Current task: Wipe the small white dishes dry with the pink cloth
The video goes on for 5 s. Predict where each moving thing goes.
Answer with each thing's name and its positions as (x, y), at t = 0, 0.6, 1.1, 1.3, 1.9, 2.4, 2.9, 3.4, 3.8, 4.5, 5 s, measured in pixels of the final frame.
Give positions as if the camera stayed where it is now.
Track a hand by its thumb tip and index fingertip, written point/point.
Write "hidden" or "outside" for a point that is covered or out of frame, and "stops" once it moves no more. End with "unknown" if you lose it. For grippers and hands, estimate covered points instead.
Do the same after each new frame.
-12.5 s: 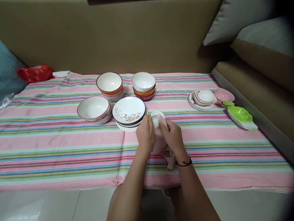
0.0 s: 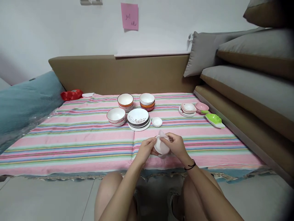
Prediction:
small white dish: (161, 145) (164, 149) (160, 142) (159, 144) (157, 144) (155, 144) (158, 146) (154, 144) (150, 143) (153, 144) (156, 143)
pink cloth: (163, 144) (166, 146) (165, 148) (163, 149) (162, 148) (160, 144) (161, 151) (158, 147) (156, 148) (158, 149) (161, 151)
left hand: (159, 139)/(160, 142) (162, 141)/(160, 144) (160, 142)/(156, 138) (159, 145)/(157, 139) (163, 152)/(158, 138) (153, 147)/(154, 139) (159, 149)/(158, 141) (151, 142)/(155, 138) (149, 138)/(149, 140) (152, 141)/(152, 142) (156, 144)/(156, 141)
right hand: (162, 138)/(164, 141) (166, 142)/(167, 144) (164, 140)/(163, 138) (162, 140)/(164, 143) (159, 143)/(161, 142) (160, 142)/(160, 139) (158, 143)/(161, 141) (159, 141)/(160, 138) (158, 142)/(158, 144) (158, 143)/(158, 143) (160, 141)/(163, 144)

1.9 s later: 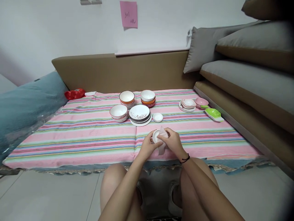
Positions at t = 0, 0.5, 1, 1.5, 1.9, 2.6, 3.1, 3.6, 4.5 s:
small white dish: (158, 136) (156, 136) (158, 138) (155, 136) (151, 136) (154, 136) (157, 136) stops
left hand: (163, 143)/(159, 131) (155, 139)/(155, 132) (160, 141)/(159, 134) (152, 135)/(155, 131) (150, 131)/(151, 133) (153, 133)/(153, 135) (157, 136)/(157, 134) (157, 142)/(160, 135) (156, 139)/(158, 133)

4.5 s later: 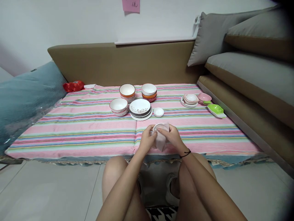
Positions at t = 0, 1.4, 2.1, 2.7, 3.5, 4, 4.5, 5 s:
small white dish: (159, 131) (164, 130) (163, 129) (164, 130) (166, 130) (163, 127) (165, 127) (167, 127)
left hand: (156, 133)/(159, 128) (160, 128)/(161, 129) (159, 128)/(160, 129) (161, 129)/(162, 129) (162, 130)/(161, 128) (160, 128)/(156, 126) (161, 129)/(160, 125) (162, 130)/(161, 125)
right hand: (159, 129)/(162, 130) (160, 128)/(163, 127) (164, 125)/(167, 130) (161, 126)/(163, 127) (162, 126)/(164, 128) (165, 125)/(165, 126) (160, 128)/(164, 125) (163, 124)/(165, 124)

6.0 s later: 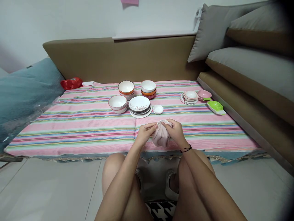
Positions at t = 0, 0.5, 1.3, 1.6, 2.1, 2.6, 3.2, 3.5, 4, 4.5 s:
small white dish: (164, 127) (165, 128) (163, 120) (165, 122) (167, 123) (164, 121) (164, 122) (163, 123) (163, 126) (158, 124)
right hand: (163, 123)/(163, 126) (160, 125)/(166, 126) (164, 120)/(165, 120) (161, 123)/(164, 120) (163, 120)/(166, 120) (166, 119)/(168, 123) (163, 122)/(165, 122) (165, 122)/(167, 119) (167, 120)/(166, 117) (165, 121)/(164, 117)

